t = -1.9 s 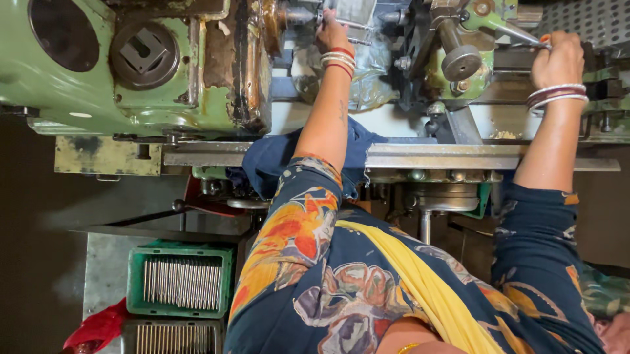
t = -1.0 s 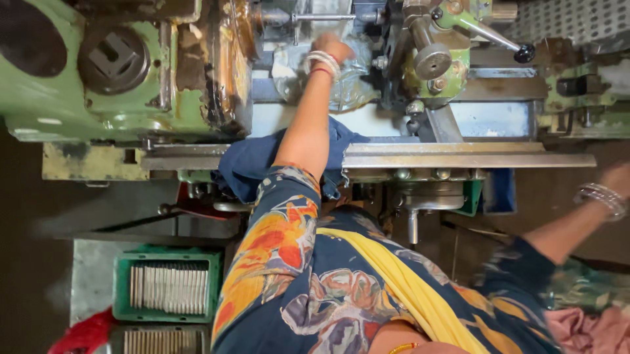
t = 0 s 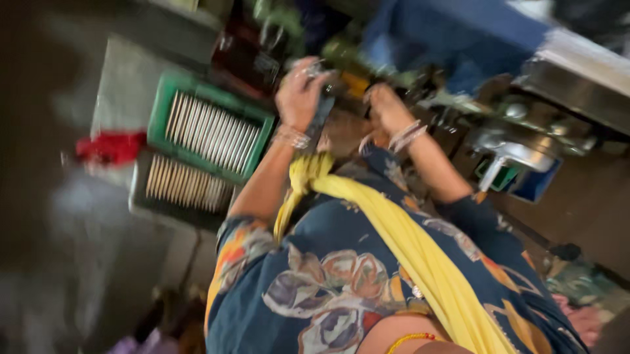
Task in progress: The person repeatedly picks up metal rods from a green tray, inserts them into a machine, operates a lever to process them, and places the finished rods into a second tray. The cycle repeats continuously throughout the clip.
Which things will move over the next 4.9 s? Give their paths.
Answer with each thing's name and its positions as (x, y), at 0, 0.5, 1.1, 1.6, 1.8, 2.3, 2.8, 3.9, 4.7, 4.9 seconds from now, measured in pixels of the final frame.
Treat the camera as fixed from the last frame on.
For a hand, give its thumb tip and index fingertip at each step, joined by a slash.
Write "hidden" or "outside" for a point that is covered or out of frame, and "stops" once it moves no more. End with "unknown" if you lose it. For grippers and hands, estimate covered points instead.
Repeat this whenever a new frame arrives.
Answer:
steel rod: (313, 71) (327, 98) (275, 128) (251, 153) hidden hidden hidden hidden hidden hidden
steel rod: hidden hidden hidden hidden hidden (207, 181) (320, 91) (313, 83) (267, 67) (275, 55)
small metal ring clamp: (317, 70) (357, 108) (403, 65) (425, 63) (437, 57) (423, 70) (359, 76) (334, 97) (268, 66) (276, 54)
small metal key wrench: hidden (368, 111) (410, 76) (433, 73) (443, 71) (431, 81) (368, 88) hidden (414, 120) (405, 103)
left hand: (318, 78)/(310, 63) (352, 98)/(351, 87) (283, 134)/(278, 118) (258, 153)/(257, 145) (207, 173)/(196, 168) (211, 176)/(205, 169) (323, 95)/(320, 80) (355, 89)/(337, 94) (292, 51)/(275, 68) (298, 41)/(280, 55)
right hand: (372, 100)/(369, 98) (360, 91)/(362, 101) (416, 74)/(415, 81) (440, 71)/(439, 77) (450, 68)/(449, 75) (438, 76)/(436, 83) (373, 82)/(372, 91) (351, 88)/(349, 113) (415, 114)/(408, 120) (397, 100)/(394, 103)

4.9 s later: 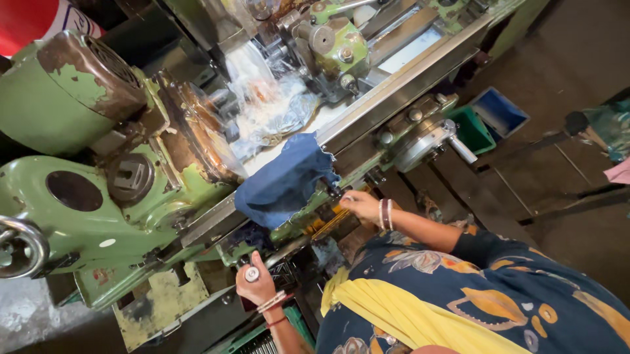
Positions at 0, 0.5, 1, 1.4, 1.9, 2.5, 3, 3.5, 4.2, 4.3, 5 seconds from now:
steel lever with black knob: (350, 5) (350, 5) (350, 5) (357, 1) (359, 4) (359, 4) (363, 0) (366, 1) outside outside (365, 4)
steel rod: hidden hidden hidden (254, 51) (254, 51) (254, 51) (254, 51) (254, 51) (252, 65) (259, 69) (256, 69)
steel rod: (252, 274) (266, 254) (227, 79) (279, 80) (269, 79) (269, 77) (266, 75) (265, 74) (257, 80) (262, 77) (261, 76)
small metal ring clamp: (252, 273) (266, 253) (217, 83) (253, 80) (246, 81) (244, 80) (245, 77) (246, 74) (246, 86) (245, 85) (241, 91)
small metal key wrench: (348, 199) (352, 194) outside outside (387, 4) (389, 2) outside outside outside outside hidden
left hand: (255, 253)/(255, 271) (269, 231)/(266, 250) (224, 56)/(239, 75) (249, 67)/(255, 69) (244, 68)/(250, 75) (240, 67)/(249, 75) (239, 63)/(249, 70) (239, 60)/(251, 66) (236, 74)/(248, 73) (234, 75)/(244, 71) (228, 77)/(238, 71)
right hand: (342, 203)/(344, 206) (345, 202)/(346, 202) outside outside (389, 2)/outside outside outside outside outside outside (400, 5)/outside

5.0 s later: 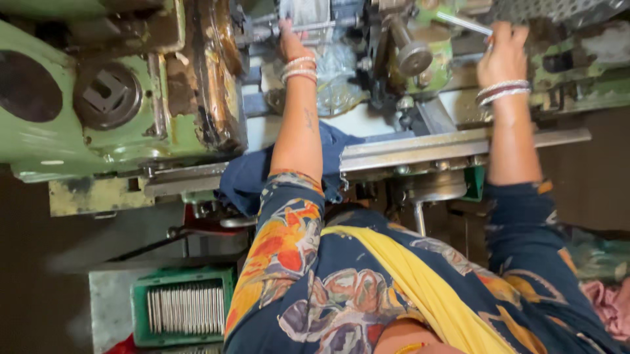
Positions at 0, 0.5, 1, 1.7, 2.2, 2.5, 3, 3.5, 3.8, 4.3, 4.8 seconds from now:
steel rod: (307, 42) (267, 74) (199, 130) (236, 253) (234, 259) (229, 285) (215, 310) hidden hidden hidden hidden
steel rod: hidden hidden hidden hidden hidden hidden hidden hidden outside (267, 227) (258, 217)
small metal ring clamp: hidden hidden (192, 106) (275, 207) (267, 213) (289, 191) (309, 184) (310, 184) (309, 189) (260, 223) (251, 220)
small metal key wrench: hidden hidden hidden hidden hidden (315, 180) (334, 171) (336, 171) (336, 177) (291, 205) hidden
left hand: (270, 9)/(285, 4) (339, 31)/(327, 30) (212, 122)/(191, 112) (292, 200)/(273, 192) (285, 204)/(271, 198) (263, 244)/(254, 238) (243, 281)/(240, 275) (208, 341)/(202, 334) (199, 353)/(193, 351) (272, 221)/(260, 209) (264, 209)/(257, 201)
right hand: (495, 48)/(493, 30) (581, 117)/(601, 102) (464, 164)/(464, 157) (302, 184)/(302, 191) (300, 189)/(300, 194) (316, 175)/(318, 178) (335, 167)/(338, 171) (336, 166)/(340, 170) (336, 171)/(340, 177) (290, 197)/(294, 204) (284, 192)/(285, 197)

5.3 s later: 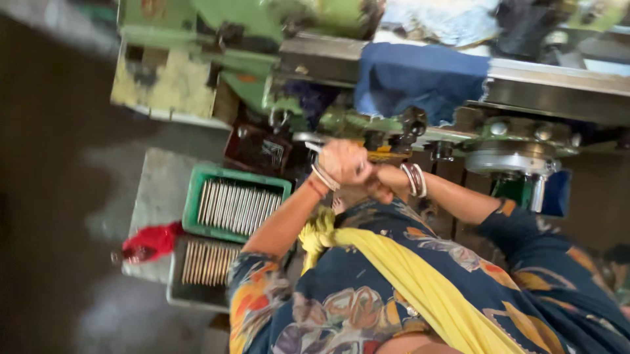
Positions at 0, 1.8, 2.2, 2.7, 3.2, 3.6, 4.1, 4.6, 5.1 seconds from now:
steel rod: (330, 153) outside outside outside outside outside outside outside outside
small metal ring clamp: (360, 167) outside outside outside outside outside outside outside outside
left hand: (369, 159)/(358, 160) outside outside outside outside outside outside outside outside
right hand: (359, 170)/(371, 178) outside outside outside outside outside outside outside outside

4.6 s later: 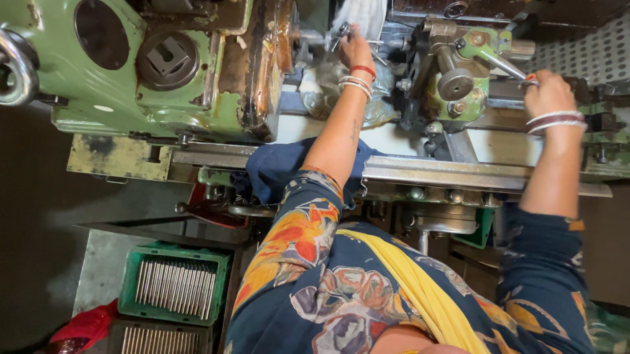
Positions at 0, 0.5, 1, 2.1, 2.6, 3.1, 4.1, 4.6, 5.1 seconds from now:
steel rod: (362, 40) (363, 52) (361, 56) (345, 110) (224, 230) (235, 256) hidden hidden hidden
steel rod: (366, 48) (350, 45) (359, 42) hidden hidden hidden hidden hidden hidden
steel rod: hidden hidden hidden hidden hidden hidden hidden (193, 336) (250, 226)
small metal ring clamp: (328, 38) hidden hidden hidden (254, 213) (298, 232) (347, 186) (346, 184) (305, 197)
small metal ring clamp: (345, 30) (335, 43) (332, 39) hidden hidden hidden hidden hidden hidden
small metal key wrench: (532, 81) (535, 79) hidden hidden hidden hidden (362, 190) (361, 188) (316, 203)
left hand: (351, 14)/(353, 24) (339, 24)/(348, 31) (325, 15)/(340, 17) (336, 87)/(325, 75) (264, 209)/(253, 205) (295, 221)/(293, 209) (198, 302)/(192, 296) (198, 328)/(196, 322) (247, 230)/(247, 216)
right hand: (534, 82)/(532, 80) (536, 85)/(537, 79) (530, 90)/(531, 92) (498, 197)/(501, 197) (333, 212)/(334, 215) (310, 212)/(311, 219) (364, 187)/(366, 191) (365, 183)/(366, 189) (321, 202)/(321, 207)

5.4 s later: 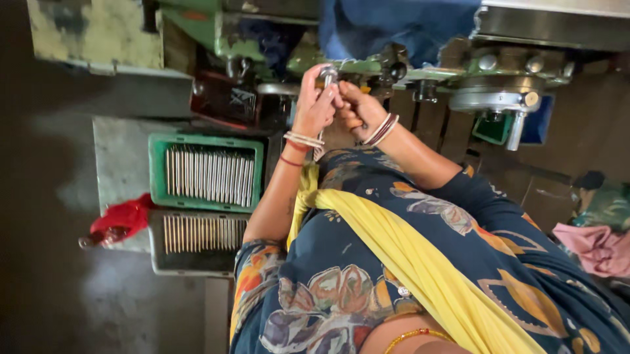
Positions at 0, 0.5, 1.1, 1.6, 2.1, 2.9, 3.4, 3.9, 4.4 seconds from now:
steel rod: (324, 98) (320, 85) (335, 93) (269, 97) (300, 79) outside outside outside outside
small metal ring clamp: (329, 75) (331, 79) (357, 109) (269, 97) (300, 79) outside outside outside outside
small metal key wrench: (340, 88) hidden hidden (427, 92) (449, 55) outside outside outside outside
left hand: (332, 87)/(326, 66) (342, 84)/(336, 74) (378, 107)/(361, 108) (285, 78)/(271, 97) (319, 57)/(300, 77) outside outside outside outside
right hand: (344, 85)/(343, 94) (345, 74)/(344, 88) (374, 90)/(363, 112) (429, 89)/(425, 97) (442, 60)/(434, 64) outside outside outside outside

